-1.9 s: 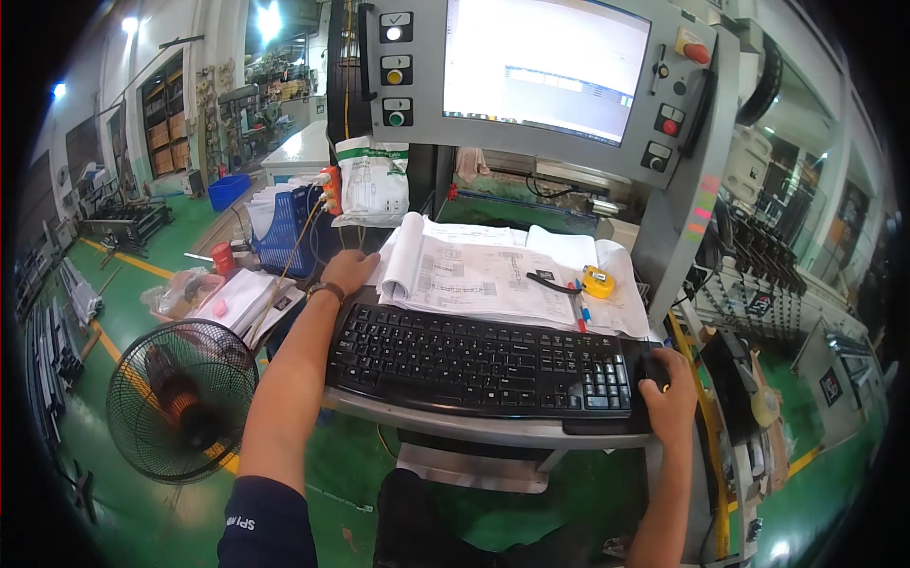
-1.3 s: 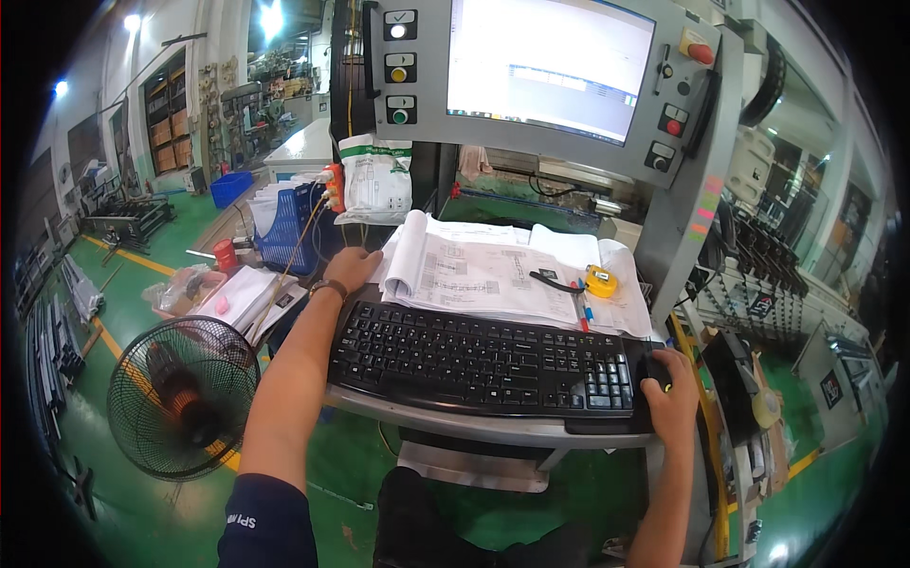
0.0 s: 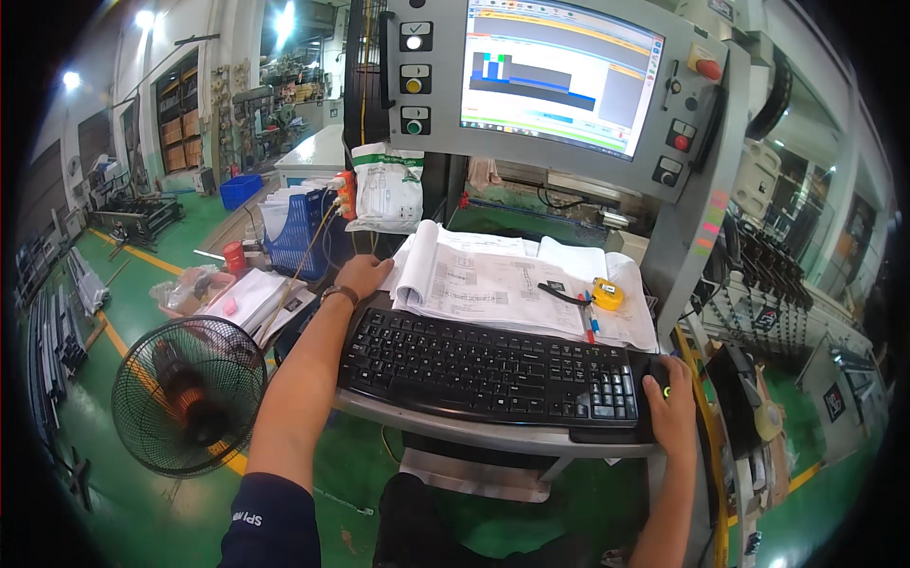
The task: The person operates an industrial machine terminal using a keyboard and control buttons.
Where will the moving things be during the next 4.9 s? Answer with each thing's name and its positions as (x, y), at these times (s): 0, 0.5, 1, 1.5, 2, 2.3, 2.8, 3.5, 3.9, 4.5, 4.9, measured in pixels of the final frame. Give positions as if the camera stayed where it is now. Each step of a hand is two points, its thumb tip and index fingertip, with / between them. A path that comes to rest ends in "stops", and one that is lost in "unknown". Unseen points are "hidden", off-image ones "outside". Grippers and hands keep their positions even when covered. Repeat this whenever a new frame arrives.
left hand: (392, 262)/(379, 271) (391, 262)/(379, 271) (391, 262)/(378, 271) (391, 262)/(378, 271) (391, 263)/(379, 271) (391, 263)/(379, 271) (391, 262)/(378, 271) (389, 211)/(373, 207) (415, 102)/(393, 99) (423, 123)/(397, 106) (421, 124)/(396, 107)

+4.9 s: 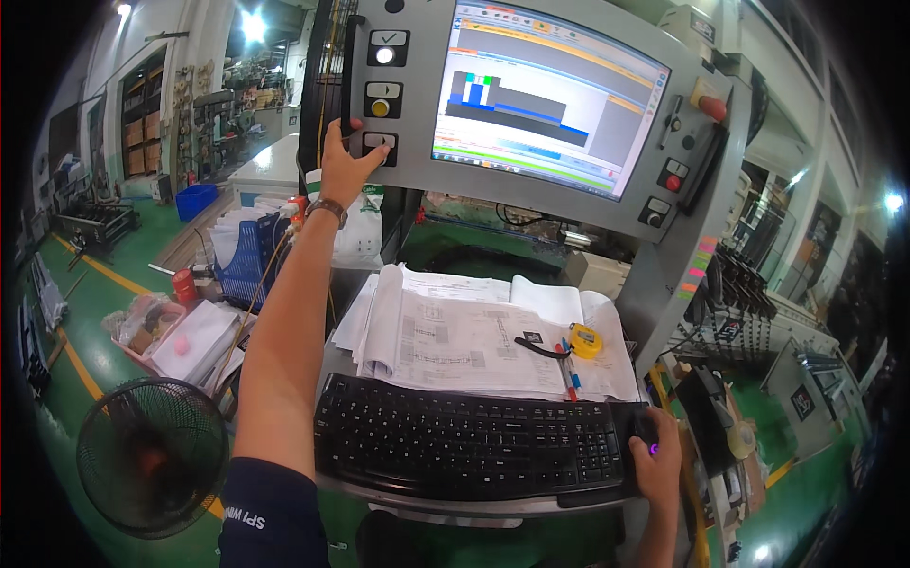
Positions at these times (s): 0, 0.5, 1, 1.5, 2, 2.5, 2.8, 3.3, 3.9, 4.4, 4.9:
left hand: (384, 148)/(356, 127) (382, 150)/(355, 124) (377, 154)/(349, 122) (378, 152)/(353, 121) (378, 152)/(352, 120) (380, 152)/(355, 122) (381, 151)/(349, 116) (360, 149)/(338, 119) (351, 146)/(338, 120) stops

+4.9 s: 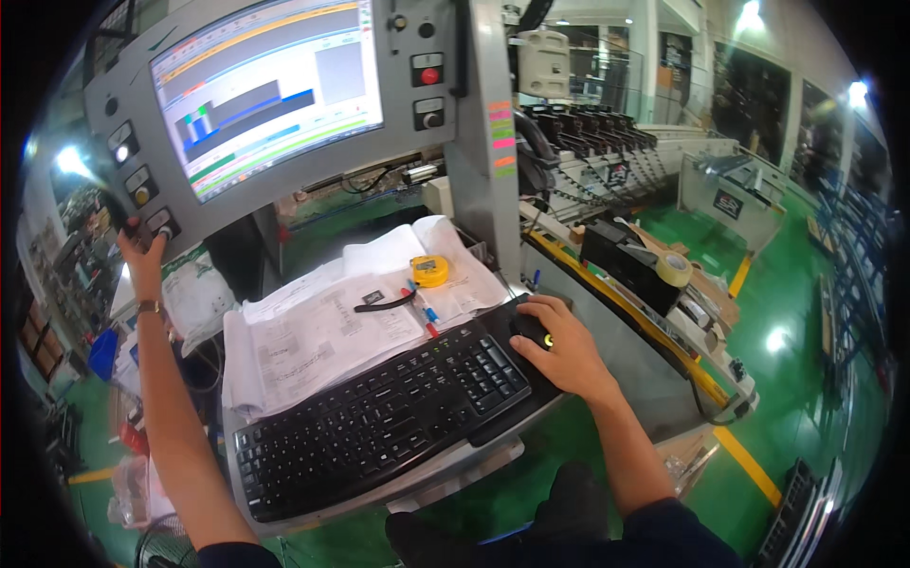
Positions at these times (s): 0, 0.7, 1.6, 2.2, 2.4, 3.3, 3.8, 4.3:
left hand: (158, 231)/(138, 218) (173, 221)/(148, 210) (181, 213)/(149, 208) (145, 160)/(122, 166) (145, 143)/(135, 161) (142, 139)/(134, 182) (136, 145)/(128, 188) (135, 150)/(137, 179)
right hand: (518, 342)/(526, 309) (483, 28)/(498, 37) outside (565, 272)/(571, 240) (545, 300)/(551, 269) (540, 340)/(539, 307) stops

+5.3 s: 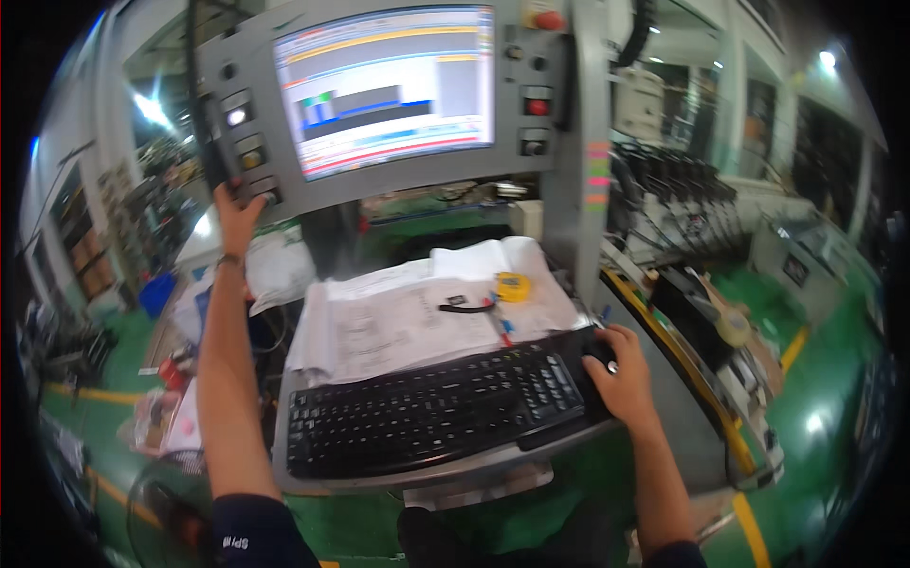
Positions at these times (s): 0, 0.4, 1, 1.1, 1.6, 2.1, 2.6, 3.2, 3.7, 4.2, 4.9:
left hand: (257, 197)/(237, 182) (241, 190)/(226, 177) (231, 192)/(213, 184) (227, 191)/(210, 181) (227, 192)/(214, 182) (232, 194)/(218, 180) (234, 194)/(222, 180) (234, 196)/(222, 182) (240, 198)/(228, 182) (237, 197)/(226, 181) (193, 269)/(196, 261)

